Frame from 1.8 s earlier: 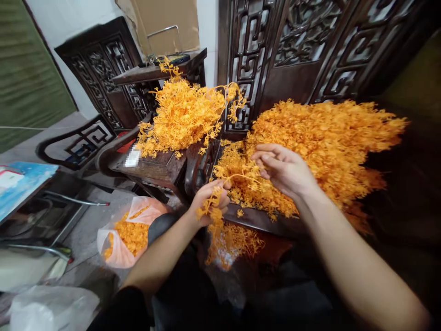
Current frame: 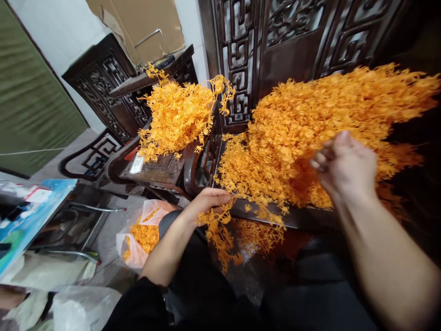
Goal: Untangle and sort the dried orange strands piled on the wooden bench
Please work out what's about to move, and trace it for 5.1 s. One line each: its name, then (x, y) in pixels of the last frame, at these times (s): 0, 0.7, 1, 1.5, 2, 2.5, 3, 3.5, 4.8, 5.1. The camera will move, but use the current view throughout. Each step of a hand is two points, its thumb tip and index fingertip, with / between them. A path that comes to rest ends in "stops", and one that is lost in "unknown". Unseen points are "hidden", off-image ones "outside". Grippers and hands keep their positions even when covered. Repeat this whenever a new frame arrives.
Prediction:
branching dried orange strand: (224, 219) (229, 219) (235, 217) (232, 212) (233, 208) (229, 210) (227, 208) (228, 213) (225, 205) (228, 205)
left hand: (236, 197)/(231, 207) (243, 201)/(234, 209) (247, 201)/(248, 209) (240, 196)/(243, 203) (240, 191)/(236, 202) (235, 188)/(228, 194) (237, 189)/(222, 179) (245, 195)/(237, 201) (226, 179)/(222, 189) (233, 183)/(227, 193)

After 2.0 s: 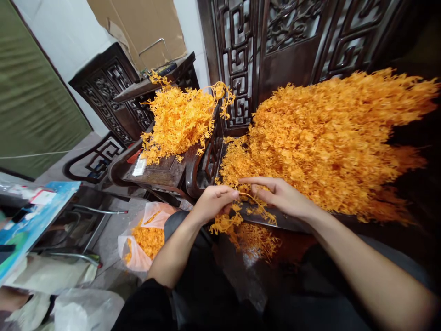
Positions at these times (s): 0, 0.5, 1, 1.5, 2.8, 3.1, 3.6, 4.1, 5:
branching dried orange strand: (234, 210) (231, 212) (229, 210) (229, 215) (227, 206) (230, 207) (231, 207) (239, 213) (251, 201)
left hand: (241, 192)/(237, 204) (236, 190)/(229, 196) (238, 191)/(223, 180) (246, 197)/(239, 203) (228, 180)/(223, 190) (235, 184)/(228, 195) (235, 182)/(229, 192) (248, 186)/(239, 196) (244, 158)/(251, 164)
right hand: (247, 191)/(238, 187) (247, 197)/(247, 195) (244, 202)/(249, 205) (245, 187)/(249, 194) (255, 174)/(250, 168) (255, 172)/(252, 180) (249, 176)/(243, 174) (258, 170)/(262, 185) (282, 159)/(275, 164)

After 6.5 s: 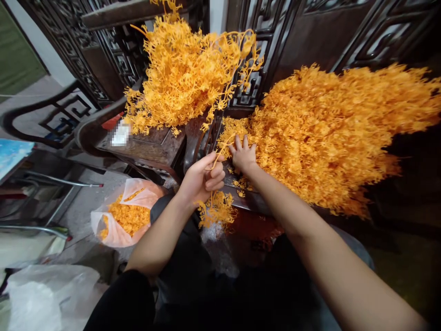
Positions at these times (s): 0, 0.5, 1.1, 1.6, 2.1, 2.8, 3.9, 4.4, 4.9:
branching dried orange strand: (216, 198) (219, 193) (252, 196) (244, 187) (245, 199) (237, 199) (263, 192) (261, 185) (263, 186)
left hand: (217, 151)/(224, 160) (222, 150)/(229, 158) (237, 157)/(244, 158) (230, 170)/(233, 152) (265, 180)/(256, 177) (241, 164)/(233, 172) (284, 172)/(272, 177) (273, 180)/(267, 185) (271, 191)/(265, 194)

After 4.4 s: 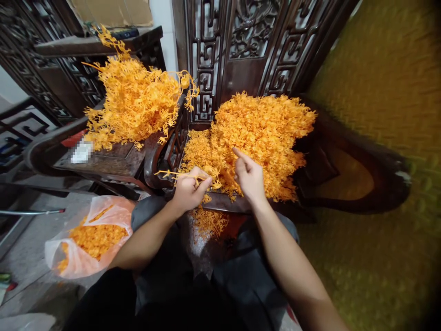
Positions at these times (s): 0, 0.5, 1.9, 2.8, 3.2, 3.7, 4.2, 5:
branching dried orange strand: (205, 184) (208, 185) (207, 188) (194, 200) (191, 191) (186, 190) (195, 182) (193, 190)
left hand: (212, 179)/(210, 183) (210, 187)/(207, 190) (207, 193)/(203, 194) (192, 178)/(182, 180) (192, 172)/(182, 176) (171, 161)/(169, 170) (176, 159)/(175, 170) (165, 158)/(164, 172)
right hand: (231, 160)/(227, 155) (245, 155)/(245, 150) (215, 174)/(214, 186) (237, 154)/(239, 161) (206, 172)/(207, 175) (194, 189)/(192, 181) (210, 165)/(216, 175) (206, 179)/(203, 183)

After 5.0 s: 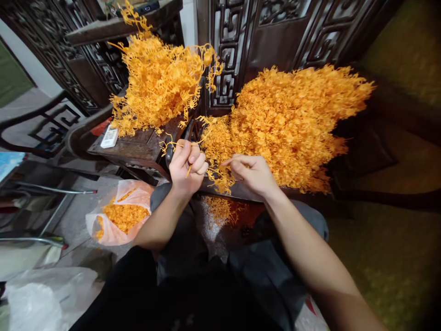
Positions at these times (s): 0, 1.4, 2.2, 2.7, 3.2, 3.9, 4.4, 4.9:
branching dried orange strand: (215, 173) (214, 178) (213, 174) (247, 173) (226, 169) (222, 166) (227, 164) (229, 169)
left hand: (187, 140)/(187, 154) (163, 139)/(171, 146) (252, 251)/(244, 230) (230, 171)/(235, 185) (238, 174)/(230, 170) (228, 166)/(222, 172) (232, 171)/(226, 179) (230, 167)/(225, 174)

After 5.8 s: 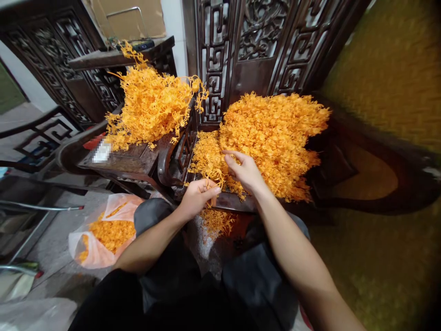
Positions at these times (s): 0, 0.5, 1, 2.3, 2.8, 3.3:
branching dried orange strand: (217, 178) (222, 178) (222, 179) (226, 178) (229, 184) (227, 187)
left hand: (223, 187)/(217, 194) (219, 187)/(213, 192) (220, 185)/(214, 192) (222, 189)/(217, 195) (228, 201)/(220, 205) (220, 198)/(214, 204)

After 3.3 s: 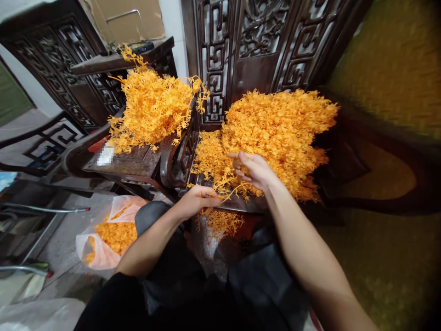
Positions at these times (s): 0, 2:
branching dried orange strand: (231, 188) (218, 186)
left hand: (224, 200)/(217, 207) (214, 196)/(208, 205)

